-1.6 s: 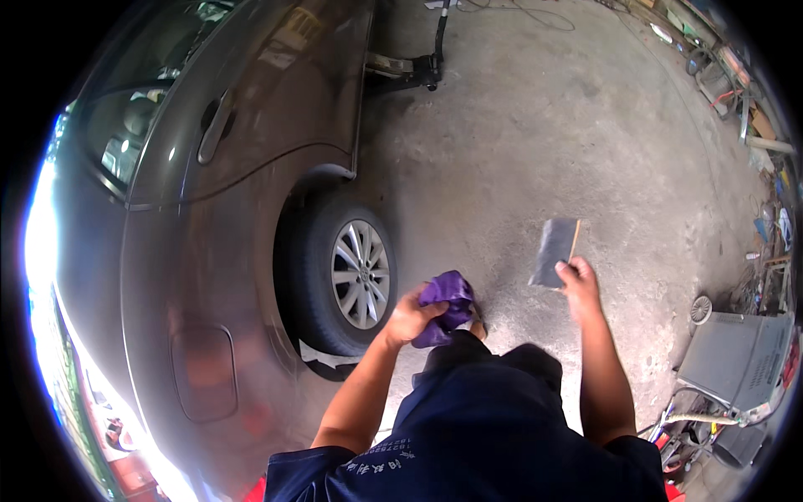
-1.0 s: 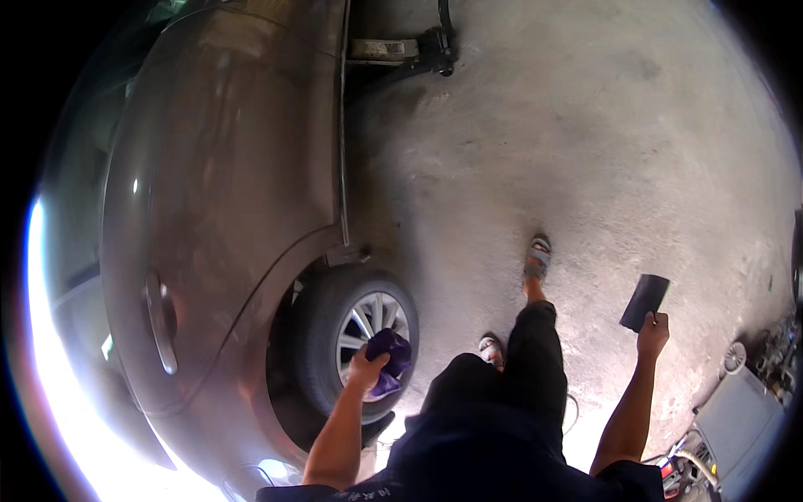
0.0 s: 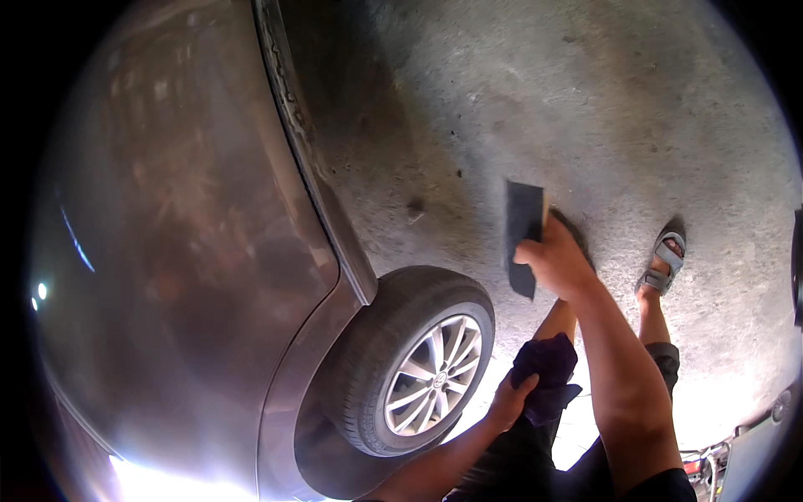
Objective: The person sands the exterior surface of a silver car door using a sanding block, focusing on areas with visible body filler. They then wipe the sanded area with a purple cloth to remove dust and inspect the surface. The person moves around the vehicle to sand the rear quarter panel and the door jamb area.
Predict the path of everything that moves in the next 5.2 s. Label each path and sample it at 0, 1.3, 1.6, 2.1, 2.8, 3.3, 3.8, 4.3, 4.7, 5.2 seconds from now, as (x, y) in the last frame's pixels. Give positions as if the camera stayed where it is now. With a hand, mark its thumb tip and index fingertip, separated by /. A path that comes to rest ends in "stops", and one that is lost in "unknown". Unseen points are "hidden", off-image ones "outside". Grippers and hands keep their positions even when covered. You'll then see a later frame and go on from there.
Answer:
dark gray sanding block: (524, 233) (313, 216) (328, 256) (308, 210) (333, 192) (339, 224) (313, 157) (305, 171) (298, 195) (305, 224)
purple cloth: (546, 375) (518, 320) (516, 320) (521, 323) (522, 321) (511, 321) (516, 313) (515, 308) (521, 308) (528, 316)
left hand: (538, 376)/(535, 365) (511, 346)/(491, 343) (507, 343)/(487, 338) (510, 349)/(492, 344) (509, 347)/(490, 340) (501, 349)/(485, 333) (497, 345)/(481, 329) (498, 340)/(481, 326) (505, 341)/(488, 327) (517, 347)/(499, 331)
right hand: (516, 251)/(517, 233) (306, 245)/(325, 182) (315, 272)/(331, 217) (304, 243)/(325, 189) (319, 220)/(338, 194) (329, 231)/(338, 205) (307, 176)/(319, 154) (293, 184)/(307, 143) (284, 214)/(302, 156) (295, 243)/(311, 186)

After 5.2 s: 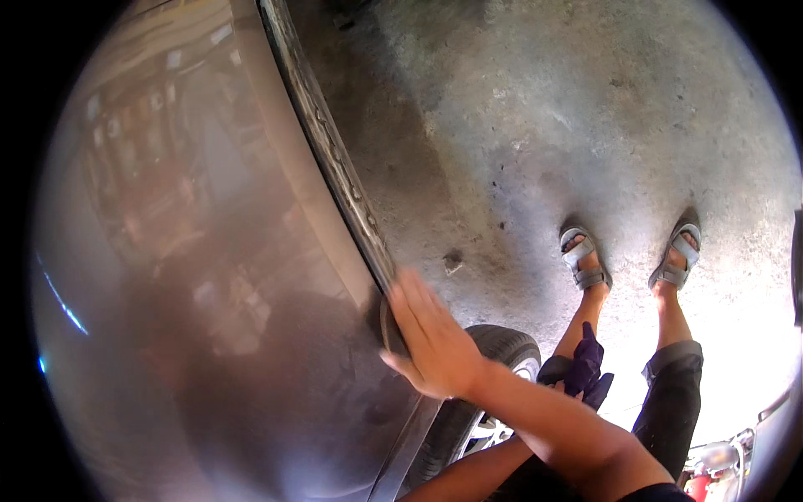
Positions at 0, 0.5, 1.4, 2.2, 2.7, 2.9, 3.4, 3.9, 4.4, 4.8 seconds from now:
dark gray sanding block: (393, 326) (501, 315) (486, 245) (425, 221) (410, 142) (432, 197) (429, 181) (387, 101) (394, 113) (379, 107)
left hand: (580, 398)/(560, 384) (580, 395)/(566, 383) (585, 385)/(573, 380) (580, 393)/(573, 383) (583, 393)/(571, 384) (584, 395)/(571, 387) (590, 392)/(582, 379) (585, 386)/(572, 380) stops
right hand: (382, 348)/(394, 280) (501, 339)/(500, 281) (447, 232)/(486, 201) (373, 207)/(430, 181) (358, 163)/(420, 140) (380, 196)/(429, 171) (371, 182)/(431, 150) (343, 129)/(404, 98) (348, 107)/(389, 99) (329, 103)/(372, 91)

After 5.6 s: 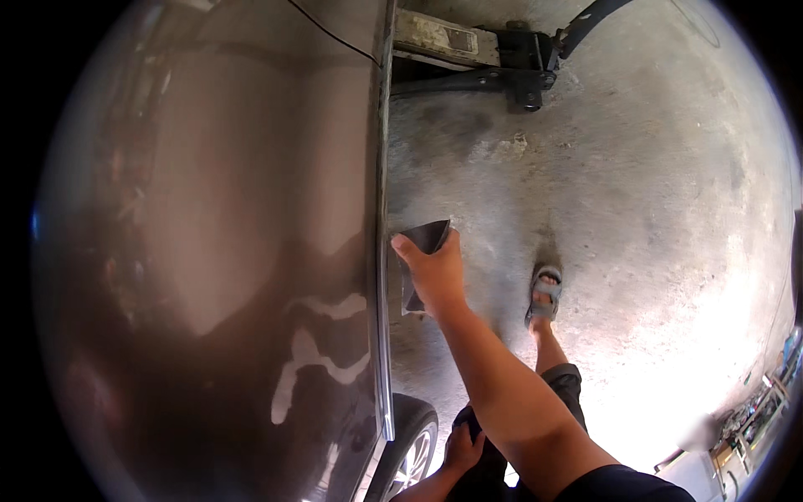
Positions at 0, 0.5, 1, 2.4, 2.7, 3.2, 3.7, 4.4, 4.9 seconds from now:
dark gray sanding block: (422, 251) (419, 208) (409, 169) (413, 160) (424, 285) (585, 343) outside outside outside
purple cloth: hidden hidden hidden hidden (502, 366) (547, 422) outside outside outside
gray-brown rear car door: (194, 264) (194, 264) (194, 264) (194, 264) (194, 264) (194, 264) (194, 264) (88, 271) (88, 364)
left hand: (483, 431)/(474, 422) (516, 415)/(503, 403) (501, 412)/(492, 398) (501, 406)/(491, 398) (504, 403)/(491, 388) (534, 448)/(529, 425) outside outside outside
right hand: (397, 241)/(430, 238) (386, 202)/(424, 194) (386, 167)/(428, 152) (383, 157)/(423, 145) (404, 286)/(438, 267) (574, 344)/(574, 310) outside outside unknown

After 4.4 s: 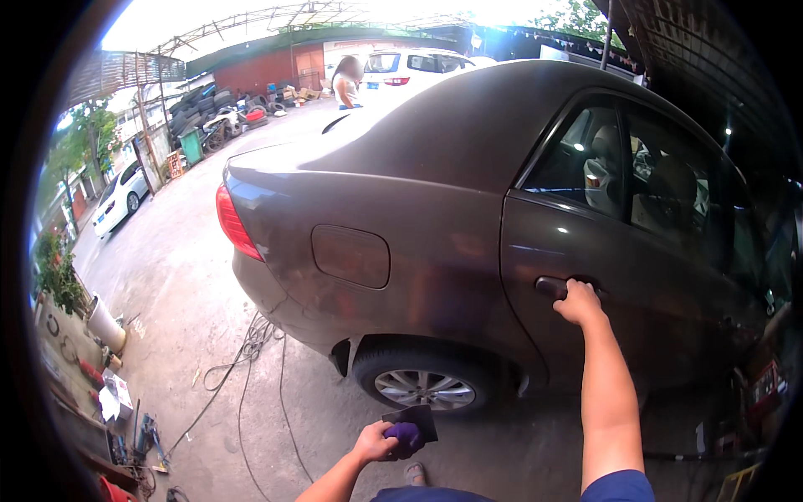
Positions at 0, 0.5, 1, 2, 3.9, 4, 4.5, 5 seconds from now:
dark gray sanding block: (417, 422) (417, 448) (459, 489) (458, 470) (564, 415) (571, 414) (619, 416) hidden
purple cloth: (401, 438) (402, 463) (434, 500) (433, 478) (484, 469) (487, 466) (502, 462) (504, 463)
gray-brown rear car door: (624, 257) (640, 300) (734, 392) (742, 421) (655, 422) stops
left hand: (393, 440)/(393, 432) (395, 463)/(395, 454) (433, 498)/(434, 490) (427, 472)/(433, 466) (484, 464)/(475, 456) (488, 462)/(479, 456) (500, 457)/(494, 453) (505, 458)/(493, 454)
right hand: (561, 305)/(569, 292) (639, 435)/(635, 416) unknown

